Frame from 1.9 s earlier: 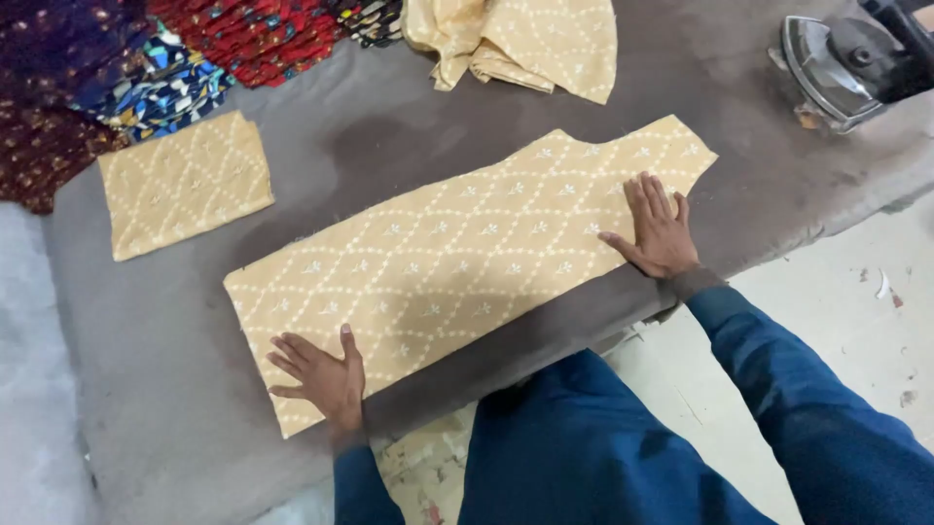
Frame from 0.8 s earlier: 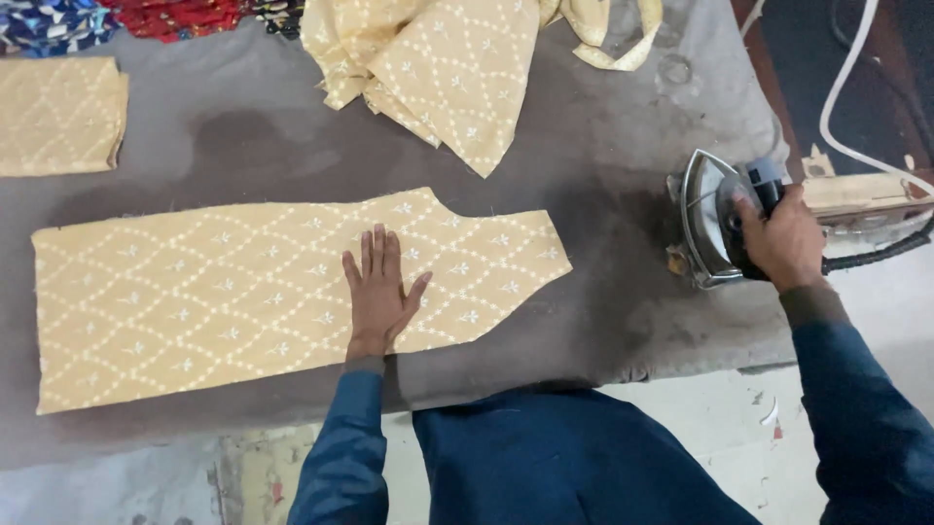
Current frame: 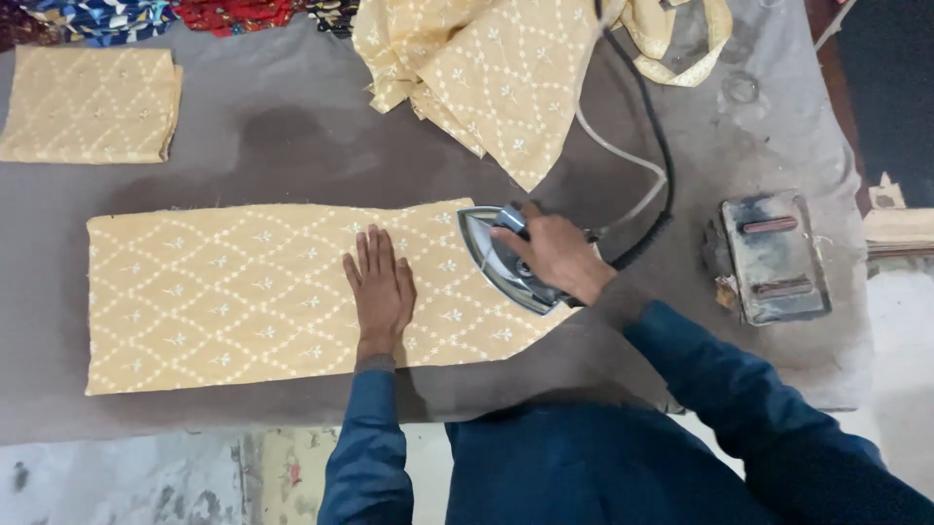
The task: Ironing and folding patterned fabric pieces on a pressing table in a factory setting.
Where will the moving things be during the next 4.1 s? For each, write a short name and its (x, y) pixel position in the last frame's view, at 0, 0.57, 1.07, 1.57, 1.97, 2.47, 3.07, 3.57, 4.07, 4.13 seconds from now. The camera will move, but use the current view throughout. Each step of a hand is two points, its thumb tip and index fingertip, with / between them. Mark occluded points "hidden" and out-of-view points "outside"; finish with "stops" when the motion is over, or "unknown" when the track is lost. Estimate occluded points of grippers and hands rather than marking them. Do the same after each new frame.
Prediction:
steam iron with black handle: (518, 258) (491, 243) (625, 256) (481, 257) (426, 231) (333, 240) (308, 286) (415, 369) (466, 371) (447, 369)
left hand: (406, 263)/(390, 235) (407, 260)/(379, 230) (408, 261)/(380, 230) (393, 246)/(360, 219) (370, 241)/(349, 216) (294, 227)/(298, 212) (290, 245)/(301, 237) (351, 267)/(347, 243) (397, 294)/(379, 256) (384, 294)/(370, 259)
right hand: (494, 238)/(523, 233) (472, 219)/(491, 224) (618, 206)/(632, 238) (466, 242)/(490, 232) (446, 186)/(460, 223) (350, 183)/(380, 205) (341, 237)/(377, 253) (413, 366)/(436, 341) (467, 343)/(491, 326) (453, 350)/(472, 323)

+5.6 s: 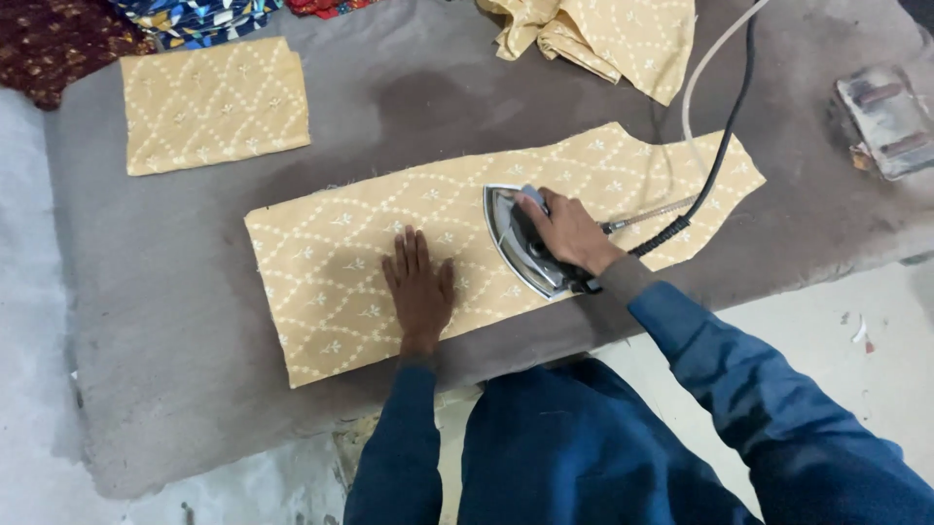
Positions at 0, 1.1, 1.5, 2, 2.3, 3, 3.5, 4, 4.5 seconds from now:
steam iron with black handle: (539, 241) (583, 139) (668, 164) (751, 165) (756, 164) (535, 198) (501, 207) (544, 283) (485, 304)
left hand: (450, 261)/(422, 233) (532, 234)/(512, 196) (530, 236)/(510, 201) (532, 233)/(511, 201) (533, 231)/(511, 198) (452, 237)/(424, 213) (441, 233)/(425, 203) (439, 242)/(424, 207) (373, 290)/(351, 259)
right hand: (517, 197)/(530, 214) (561, 96)/(581, 110) (658, 122)/(667, 135) (740, 123)/(764, 146) (749, 113)/(764, 153) (514, 151)/(523, 175) (477, 162)/(492, 180) (518, 285)/(538, 285) (460, 307)/(478, 293)

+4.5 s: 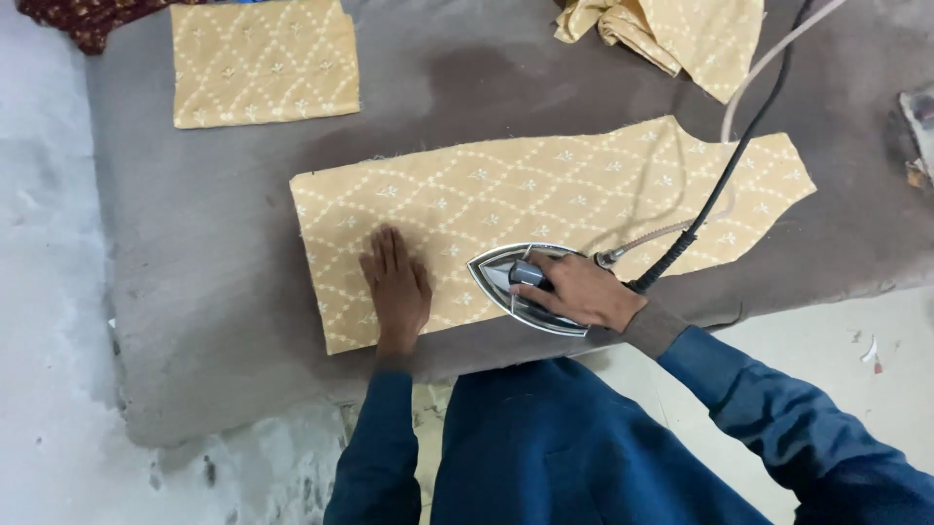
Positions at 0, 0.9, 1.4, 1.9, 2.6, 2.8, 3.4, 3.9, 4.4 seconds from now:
steam iron with black handle: (537, 287) (483, 181) (454, 192) (356, 212) (343, 265) (322, 317) (421, 248) (368, 335) (483, 308)
left hand: (417, 264)/(397, 231) (407, 264)/(369, 237) (406, 263)/(370, 237) (313, 286)/(293, 263) (239, 279)/(235, 245) (208, 270)/(217, 229) (317, 249)/(330, 234) (287, 249)/(318, 235) (379, 285)/(348, 262)
right hand: (515, 288)/(529, 276) (461, 139)/(493, 153) (425, 146)/(450, 168) (307, 166)/(340, 189) (290, 240)/(334, 249) (254, 319)/(293, 310) (394, 227)/(424, 225) (315, 349)/(348, 329) (448, 332)/(481, 318)

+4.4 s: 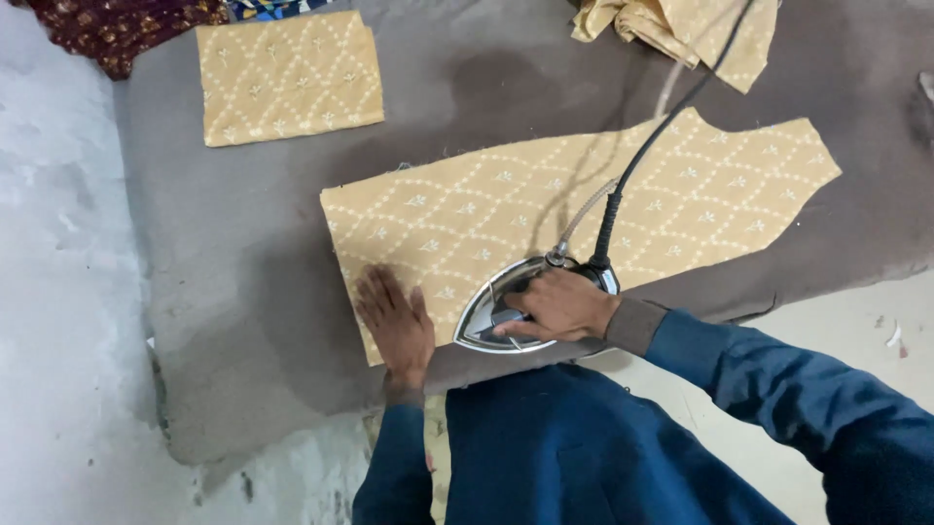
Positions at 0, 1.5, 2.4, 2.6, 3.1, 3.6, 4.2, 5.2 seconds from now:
steam iron with black handle: (525, 306) (679, 239) (695, 213) (659, 185) (719, 185) (791, 181) (829, 170) outside
left hand: (417, 290)/(384, 269) (523, 253)/(483, 221) (601, 220)/(563, 197) (648, 206)/(598, 187) (691, 191)/(645, 166) (739, 180)/(694, 149) (790, 167)/(748, 135) (809, 177)/(785, 134)
right hand: (494, 331)/(522, 317) (696, 231)/(704, 224) (747, 180)/(744, 180) (717, 132)/(718, 127) (789, 134)/(784, 136) (883, 113)/(875, 132) outside/(917, 114) outside

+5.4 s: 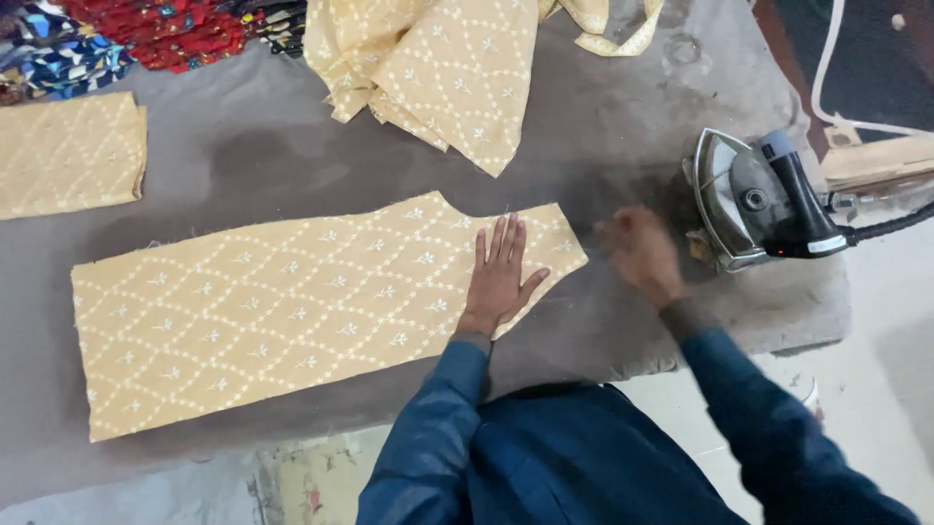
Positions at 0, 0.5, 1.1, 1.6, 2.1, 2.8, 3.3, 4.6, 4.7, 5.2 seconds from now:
beige patterned fabric panel: (321, 302) (330, 301) (297, 309) (269, 314) (213, 334) (224, 326) (221, 317) outside (2, 181) (12, 198)
left hand: (551, 270)/(525, 225) (514, 266)/(497, 245) (353, 283)/(350, 274) (133, 360)/(130, 367) (64, 390)/(25, 389) (95, 392)/(108, 377) (113, 368)/(159, 367) outside (15, 216)/(24, 217) (263, 279)/(281, 275)
right hand: (607, 238)/(620, 217) (540, 248)/(563, 228) (461, 280)/(470, 273) (307, 327)/(330, 329) (234, 354)/(270, 350) (245, 307)/(268, 284) (79, 400)/(123, 369) (0, 164)/(65, 135) (104, 179)/(133, 172) (324, 203)/(332, 195)

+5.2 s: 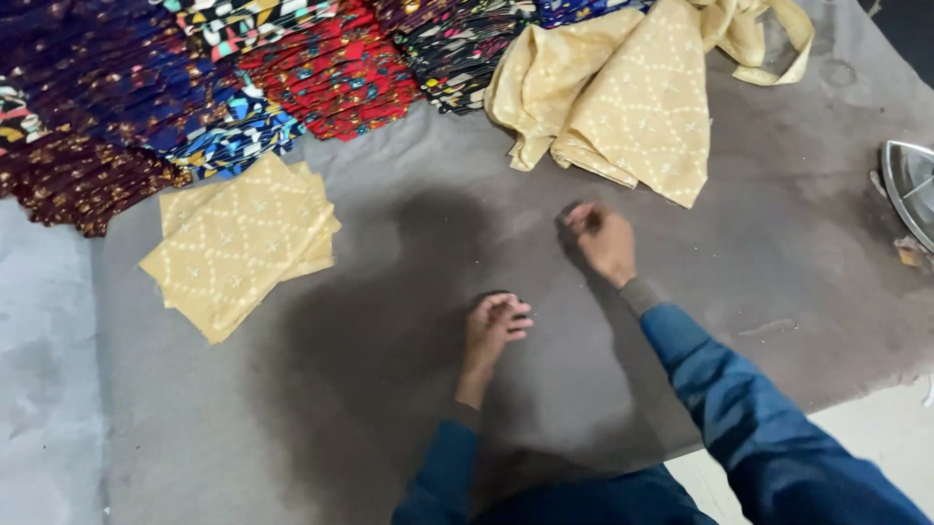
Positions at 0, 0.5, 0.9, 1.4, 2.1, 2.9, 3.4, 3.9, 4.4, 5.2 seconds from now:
beige patterned fabric panel: (630, 95) (624, 92) (632, 77) (655, 123) (749, 359) (631, 303) (613, 276) (546, 198) (541, 313) (540, 330)
left hand: (517, 301)/(515, 299) (606, 294)/(606, 291) (618, 180)/(621, 191) (590, 65)/(555, 84) (716, 323)/(702, 309) (528, 367)/(513, 337) (469, 319)/(458, 304) (348, 305)/(333, 325) (375, 444)/(374, 431) (492, 374)/(446, 347)
right hand: (571, 223)/(575, 215) (678, 164)/(683, 150) (726, 97)/(725, 90) (836, 194)/(820, 172) (812, 317)/(791, 289) (779, 209)/(766, 197) (800, 158)/(799, 150) (836, 167)/(823, 164) (741, 313)/(731, 301) (777, 257)/(815, 261)

